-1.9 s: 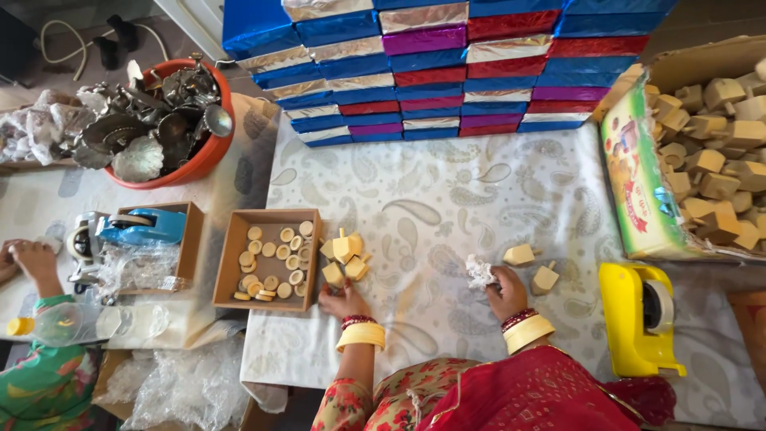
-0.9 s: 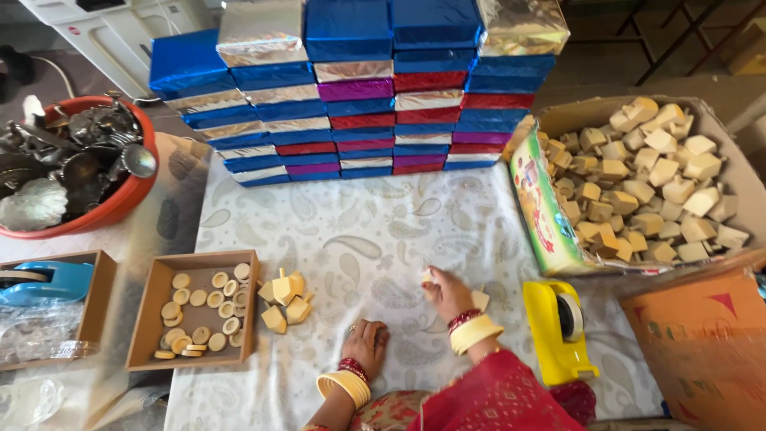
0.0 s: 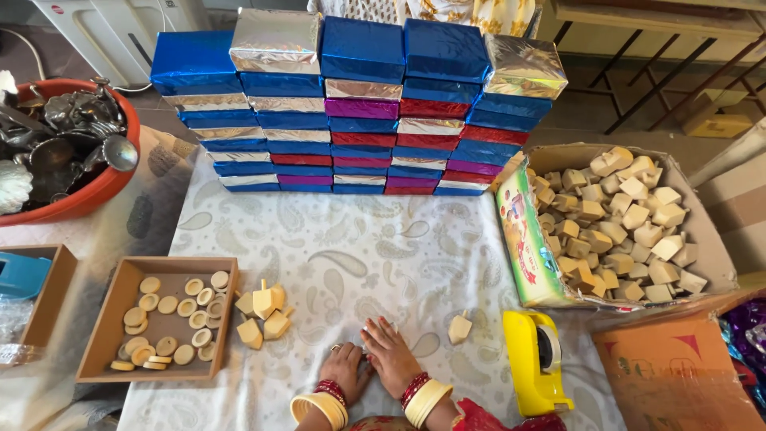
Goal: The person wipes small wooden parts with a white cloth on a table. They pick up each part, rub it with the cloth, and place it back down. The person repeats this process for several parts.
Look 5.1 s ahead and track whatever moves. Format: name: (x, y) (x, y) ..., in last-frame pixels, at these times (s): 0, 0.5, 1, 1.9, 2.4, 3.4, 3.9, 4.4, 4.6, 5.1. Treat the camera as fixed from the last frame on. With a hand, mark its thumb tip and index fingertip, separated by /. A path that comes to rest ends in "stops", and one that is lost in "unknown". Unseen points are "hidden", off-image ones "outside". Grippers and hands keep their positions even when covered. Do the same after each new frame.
small white cloth: (379, 326) (388, 316) (374, 325) (387, 328) (371, 336) (376, 324) (377, 333) (355, 335) (360, 321) (362, 329)
wooden spinning top: (375, 346) (378, 340) (375, 340) (377, 342) (380, 344) (366, 333) (363, 334) (356, 342) (361, 334) (360, 334)
left hand: (370, 367)/(362, 354) (369, 357)/(365, 351) (367, 357)/(362, 351) (363, 356)/(361, 351) (365, 356)/(360, 353) (365, 352)/(356, 346) (360, 354)/(355, 349) (361, 356)/(354, 353) (359, 351)/(357, 346) (358, 351)/(356, 343)
right hand: (370, 356)/(363, 331) (395, 323)/(390, 312) (389, 339)/(372, 320) (396, 335)/(384, 320) (395, 338)/(379, 330) (390, 328)/(377, 314) (389, 335)/(375, 322) (366, 343)/(349, 332) (374, 327)/(363, 315) (375, 329)/(361, 318)

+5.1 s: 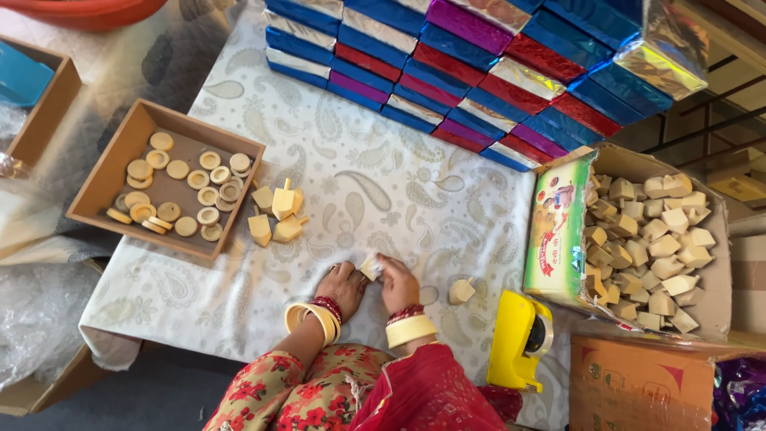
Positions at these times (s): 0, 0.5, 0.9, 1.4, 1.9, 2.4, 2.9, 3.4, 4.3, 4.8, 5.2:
small white cloth: (375, 266) (403, 260) (387, 268) (382, 276) (391, 294) (400, 312) (410, 316) (438, 318) (493, 344) (493, 359) (489, 351)
wooden spinning top: (370, 269) (373, 267) (372, 256) (362, 272) (387, 284) (392, 301) (399, 296) (427, 302) (489, 330) (488, 333) (485, 324)
left hand: (364, 285)/(363, 276) (377, 277)/(369, 255) (376, 261)/(372, 245) (355, 270)/(354, 256) (382, 293)/(383, 272) (393, 308)/(394, 290) (398, 297)/(397, 272) (415, 290)/(418, 281) (465, 326)/(471, 289) (465, 325)/(467, 301) (458, 319)/(458, 297)
right hand: (387, 271)/(378, 255) (412, 265)/(410, 252) (398, 275)/(399, 261) (380, 285)/(386, 269) (398, 279)/(392, 275) (401, 294)/(401, 292) (414, 304)/(417, 306) (440, 330)/(446, 323) (480, 343)/(490, 340) (483, 356)/(490, 352) (480, 351)/(487, 346)

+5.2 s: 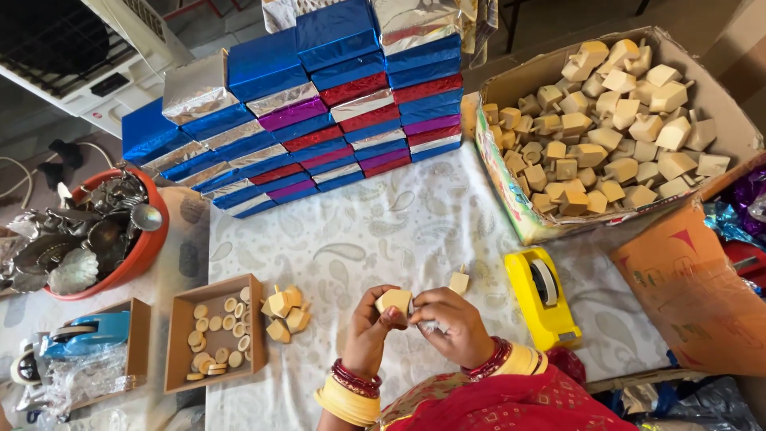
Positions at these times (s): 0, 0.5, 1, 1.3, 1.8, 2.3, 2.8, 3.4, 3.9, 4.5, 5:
small white cloth: (426, 321) (438, 310) (449, 306) (448, 307) (493, 290) (455, 301) (426, 322) (452, 309) (443, 323) (465, 308) (449, 304)
wooden spinning top: (394, 303) (388, 306) (257, 350) (265, 331) (273, 331) stops
wooden spinning top: (458, 283) (458, 283) (458, 283) (458, 283) (457, 294) (444, 311) (413, 323) (438, 302) (426, 311) (433, 311) (402, 303)
left hand: (395, 309)/(396, 291) (400, 316)/(389, 295) (270, 343)/(246, 357) (278, 342)/(249, 332) (466, 303)/(449, 277) (446, 325)/(446, 296) (413, 316)/(424, 315) (432, 312)/(433, 293) (425, 322)/(424, 300) (431, 329)/(417, 297) (406, 316)/(399, 285)
right hand: (421, 325)/(417, 318) (430, 311)/(428, 304) (454, 298)/(452, 289) (449, 299)/(446, 291) (497, 284)/(497, 277) (464, 304)/(451, 298) (441, 338)/(425, 332) (468, 317)/(464, 310) (455, 331)/(451, 325) (467, 314)/(470, 297) (454, 309)/(449, 292)

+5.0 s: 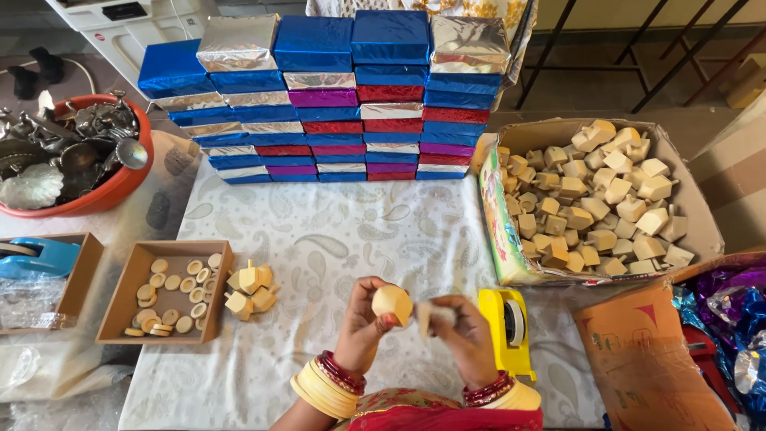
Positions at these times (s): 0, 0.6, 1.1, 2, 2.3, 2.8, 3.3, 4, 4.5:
small white cloth: (432, 316) (399, 316) (389, 330) (413, 315) (402, 340) (399, 334) (397, 329) (407, 335) (392, 334)
wooden spinning top: (391, 304) (387, 298) (391, 298) (397, 318) (384, 313) (386, 323) (390, 326) (396, 336) (383, 328)
left hand: (392, 317)/(389, 286) (373, 297)/(386, 285) (370, 298)/(391, 290) (375, 311)/(407, 305) (364, 302)/(394, 297) (356, 309)/(397, 290) (380, 327)/(401, 326) (392, 346)/(396, 320) (368, 337)/(386, 311)
right hand: (436, 321)/(435, 304) (404, 343)/(402, 338) (405, 344)/(397, 332) (423, 330)/(420, 315) (417, 360)/(411, 347) (410, 349)/(403, 342) (413, 339)/(406, 322) (415, 339)/(409, 326) (409, 347)/(394, 340)

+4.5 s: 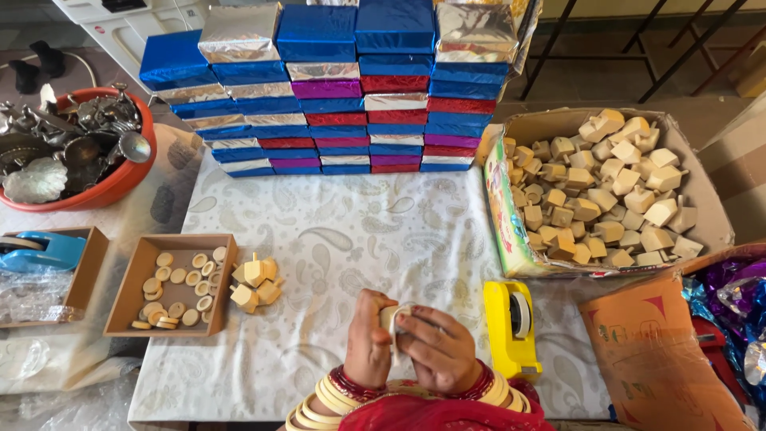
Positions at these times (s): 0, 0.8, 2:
wooden spinning top: (389, 318) (378, 309) (390, 300)
left hand: (373, 328)/(391, 303) (346, 297)/(380, 290) (384, 293)/(389, 280)
right hand: (414, 339)/(399, 331) (411, 336)/(403, 326) (414, 331)/(406, 317)

